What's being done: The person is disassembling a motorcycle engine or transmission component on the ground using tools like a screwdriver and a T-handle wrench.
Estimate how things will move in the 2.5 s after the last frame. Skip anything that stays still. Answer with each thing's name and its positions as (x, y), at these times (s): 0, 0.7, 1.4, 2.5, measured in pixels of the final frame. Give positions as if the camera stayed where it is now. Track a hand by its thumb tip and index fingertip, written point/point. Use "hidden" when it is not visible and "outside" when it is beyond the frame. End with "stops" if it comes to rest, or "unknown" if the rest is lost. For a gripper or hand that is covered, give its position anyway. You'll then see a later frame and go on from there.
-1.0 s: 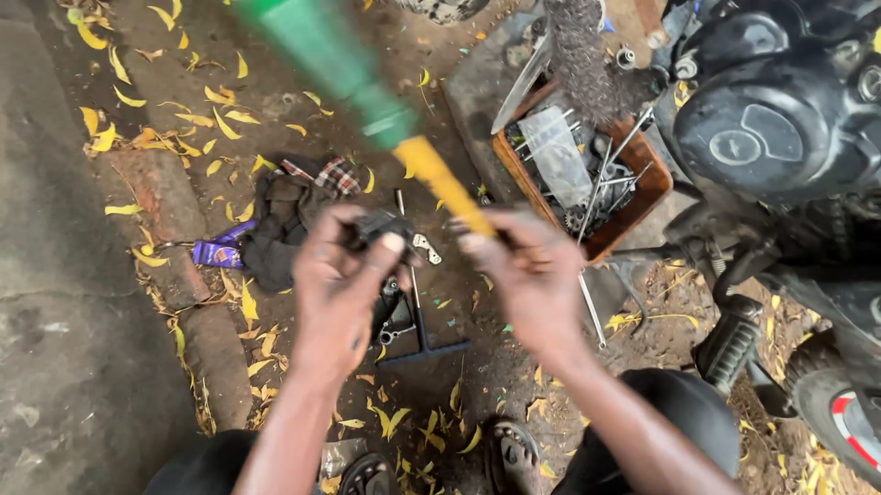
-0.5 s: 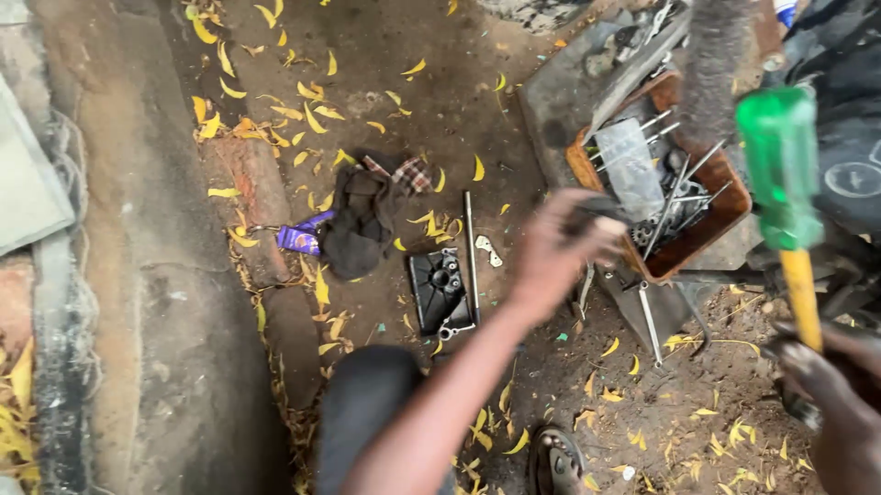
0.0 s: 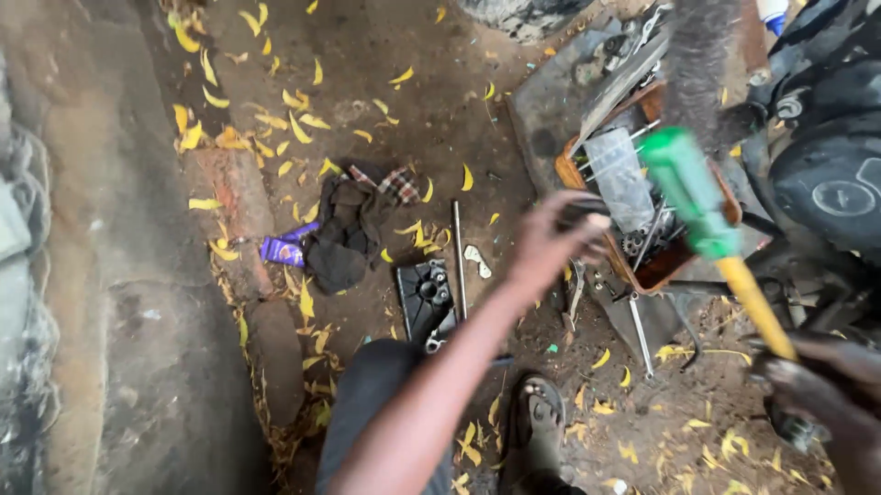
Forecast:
screwdriver with green handle and yellow shaft: (713, 239) (579, 350) (585, 328) (577, 361)
small round black engine part: (582, 214) (381, 164) (374, 173) (399, 153)
left hand: (601, 222)/(598, 201) (383, 169)/(384, 157) (355, 173)/(367, 156) (426, 244)/(411, 231)
right hand: (829, 372)/(817, 349) (695, 401)/(686, 388) (663, 390)/(658, 375) (631, 361)/(617, 357)

